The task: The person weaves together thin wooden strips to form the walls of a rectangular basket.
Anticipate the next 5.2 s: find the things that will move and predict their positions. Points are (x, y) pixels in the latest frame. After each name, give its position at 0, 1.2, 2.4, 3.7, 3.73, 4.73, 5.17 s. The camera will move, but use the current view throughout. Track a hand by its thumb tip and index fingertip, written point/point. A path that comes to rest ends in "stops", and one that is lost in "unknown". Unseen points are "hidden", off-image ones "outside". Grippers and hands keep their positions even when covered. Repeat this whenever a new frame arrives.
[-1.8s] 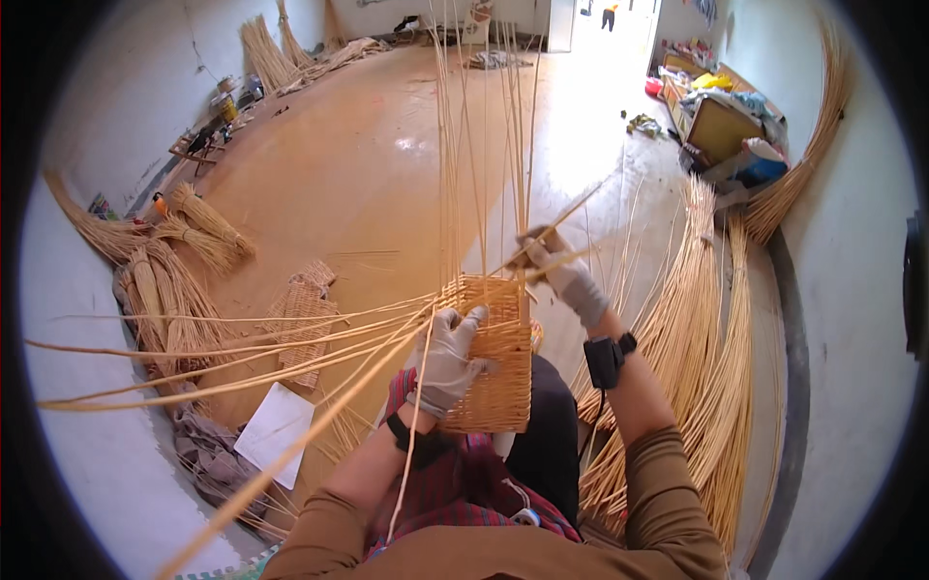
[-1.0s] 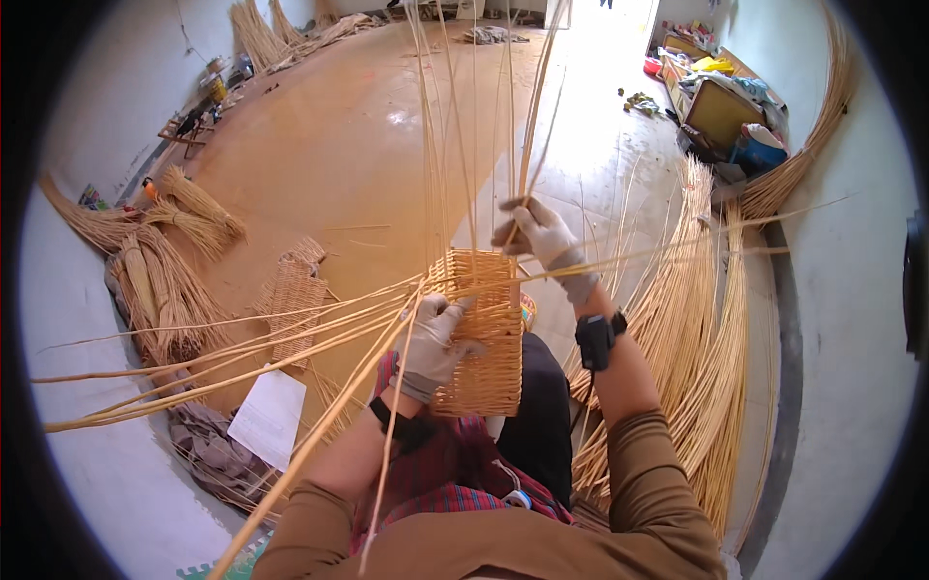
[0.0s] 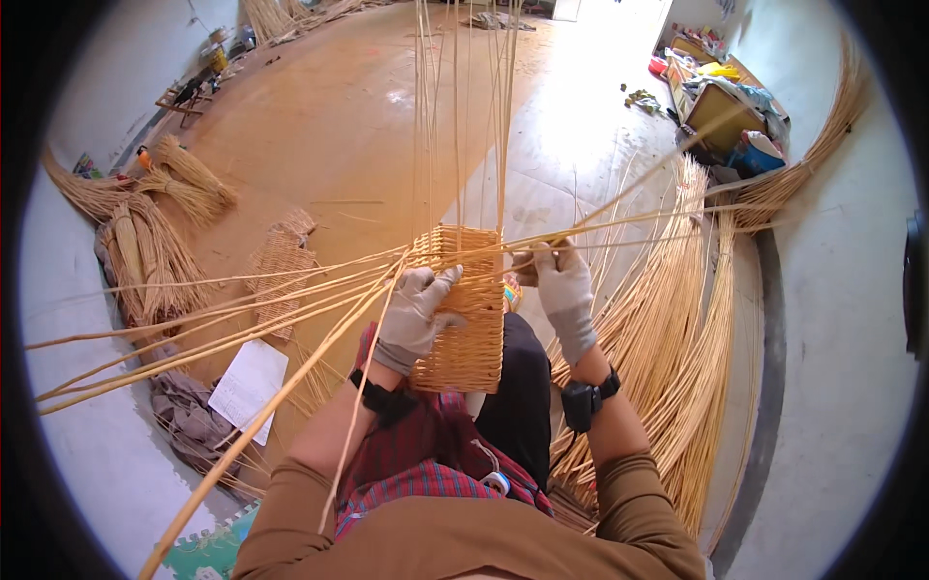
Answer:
rectangular woven wicker basket: (462, 309) (448, 300) (446, 300) (415, 310) (414, 312) (402, 309) (424, 303)
left hand: (465, 325)/(457, 268) (474, 286)/(479, 254) (478, 285)/(469, 273) (366, 332)/(355, 343) (368, 327)/(359, 338) (393, 302)/(382, 317) (450, 314)/(434, 315)
right hand: (535, 243)/(530, 247) (496, 290)/(508, 278) (496, 285)/(491, 289) (400, 264)/(404, 248) (391, 263)/(393, 246) (448, 276)/(440, 273) (445, 286)/(436, 272)

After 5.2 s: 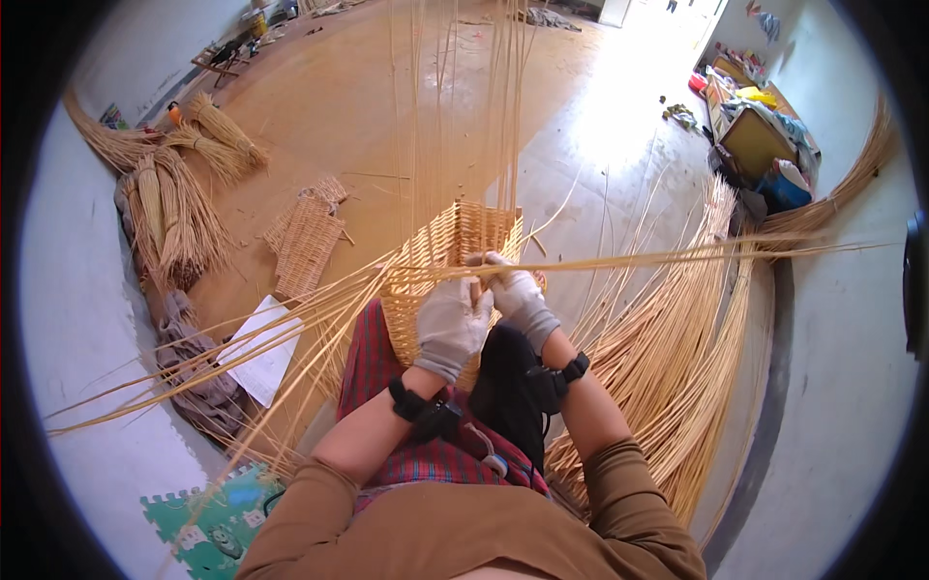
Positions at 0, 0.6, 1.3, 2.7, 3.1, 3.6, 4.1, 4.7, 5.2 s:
rectangular woven wicker basket: (457, 283) (470, 292) (501, 303) (490, 291) (491, 291) (489, 292) (492, 291) (487, 291) (481, 291)
left hand: (483, 296)/(467, 295) (418, 321)/(404, 293) (418, 350)/(427, 308) (473, 295)/(450, 247) (470, 293)/(457, 249) (465, 281)/(452, 251) (461, 286)/(448, 245) (448, 292)/(447, 281) (490, 324)/(501, 279)
right hand: (478, 268)/(471, 254) (499, 337)/(520, 300) (381, 463)/(398, 433) (542, 328)/(535, 318) (570, 269)/(557, 254) (455, 200)/(456, 141) (523, 277)/(525, 248) (462, 318)/(474, 289) (567, 269)/(559, 264)

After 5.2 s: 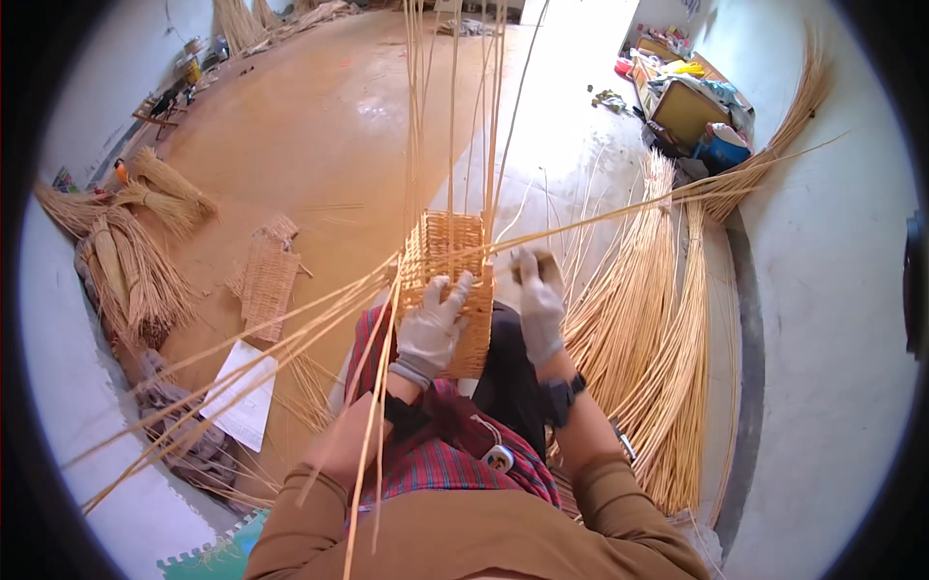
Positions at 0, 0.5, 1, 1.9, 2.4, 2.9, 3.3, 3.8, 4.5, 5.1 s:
left hand: (462, 320)/(465, 276) (466, 310)/(467, 273) (492, 305)/(481, 273) (527, 222)/(511, 195) (418, 330)/(413, 308) (443, 278)/(437, 277) (437, 277)/(444, 285) (456, 274)/(452, 283) (370, 340)/(379, 330) (414, 311)/(405, 294)
right hand: (525, 256)/(517, 253) (545, 268)/(533, 263) (453, 305)/(455, 284) (463, 269)/(484, 259) (473, 262)/(492, 246) (512, 306)/(503, 301) (462, 205)/(466, 165) (552, 294)/(539, 288) (377, 424)/(360, 398) (383, 438)/(399, 422)

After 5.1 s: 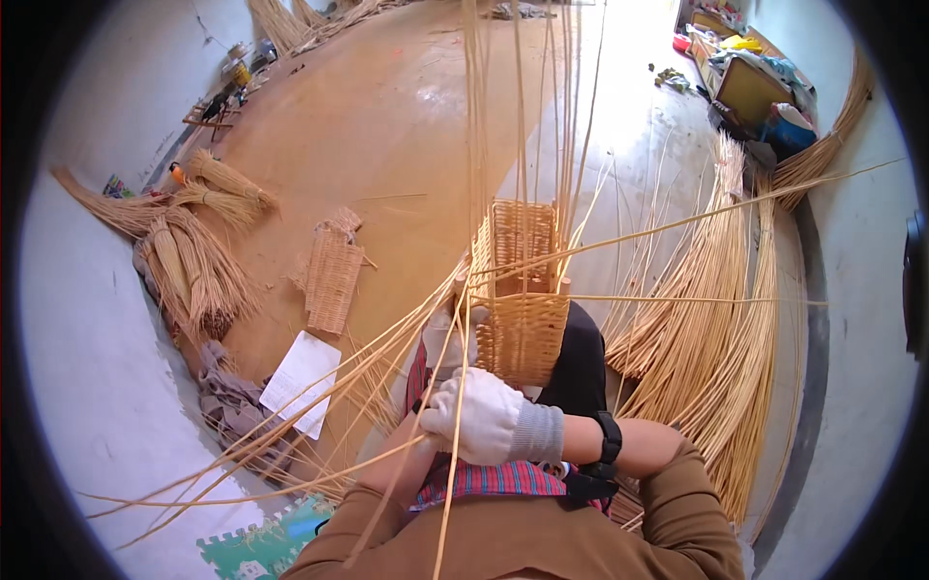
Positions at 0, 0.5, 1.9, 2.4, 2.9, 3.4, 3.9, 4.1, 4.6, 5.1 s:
left hand: (474, 312)/(465, 294) (454, 319)/(442, 274) (496, 291)/(475, 261) (497, 286)/(478, 263) (493, 277)/(476, 259) (474, 307)/(465, 289) (537, 313)/(537, 268) (531, 313)/(535, 272) (491, 298)/(493, 266) (491, 308)/(506, 260)
right hand: (433, 447)/(452, 430) (464, 451)/(486, 432) (587, 288)/(583, 277) (532, 217)/(520, 212) (492, 197)/(509, 135) (616, 278)/(616, 271) (603, 220)/(606, 222) (588, 255)/(601, 242) (512, 284)/(545, 268) (527, 295)/(542, 267)

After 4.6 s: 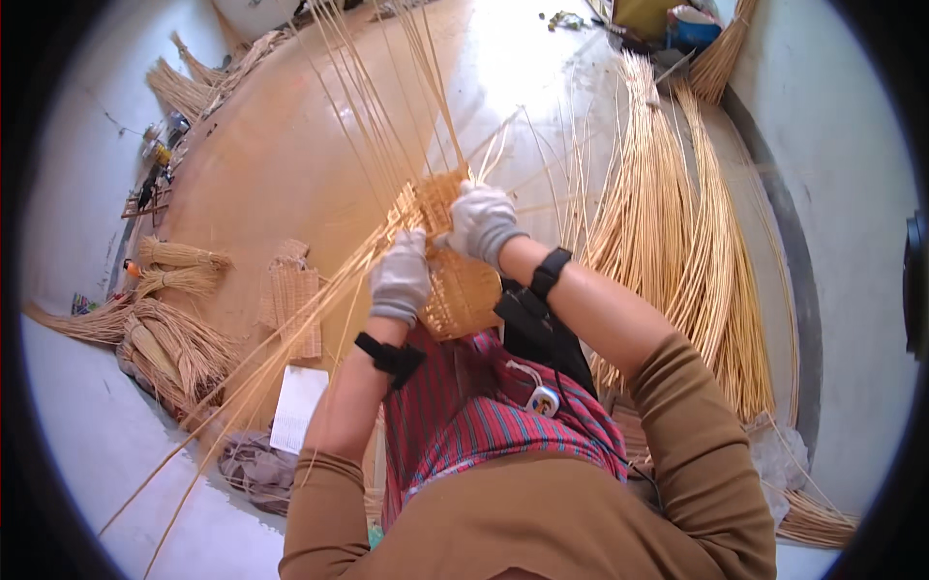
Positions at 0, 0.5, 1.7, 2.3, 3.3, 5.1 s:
rectangular woven wicker basket: (447, 255) (449, 254) (449, 244) (449, 242) (436, 234) (447, 242)
left hand: (424, 261)/(417, 233) (428, 271)/(425, 222) (427, 288)/(412, 263) (431, 232)/(442, 238) (395, 283)/(394, 288) (427, 257)/(404, 240)
right hand: (437, 241)/(464, 217) (454, 246)/(460, 217) (493, 225)/(477, 230) (443, 150)/(442, 119) (419, 331)/(400, 316) (527, 192)/(512, 197)

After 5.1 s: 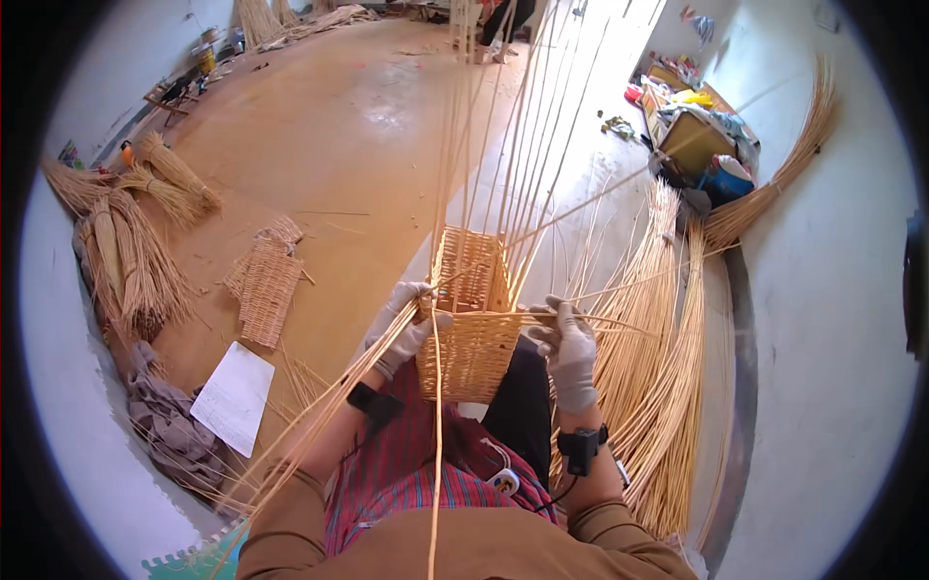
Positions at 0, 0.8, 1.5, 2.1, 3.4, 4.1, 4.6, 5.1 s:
left hand: (446, 319)/(429, 293) (452, 307)/(431, 293) (442, 307)/(423, 291) (497, 301)/(489, 308) (462, 298)/(460, 297) (533, 346)/(540, 310) (436, 329)/(429, 302) (476, 350)/(476, 306)
right hand: (564, 301)/(546, 298) (458, 267)/(454, 218) (542, 318)/(542, 307) (571, 231)/(575, 217) (490, 310)/(510, 298) (502, 291)/(513, 285) (498, 350)/(501, 340) (529, 305)/(532, 306)

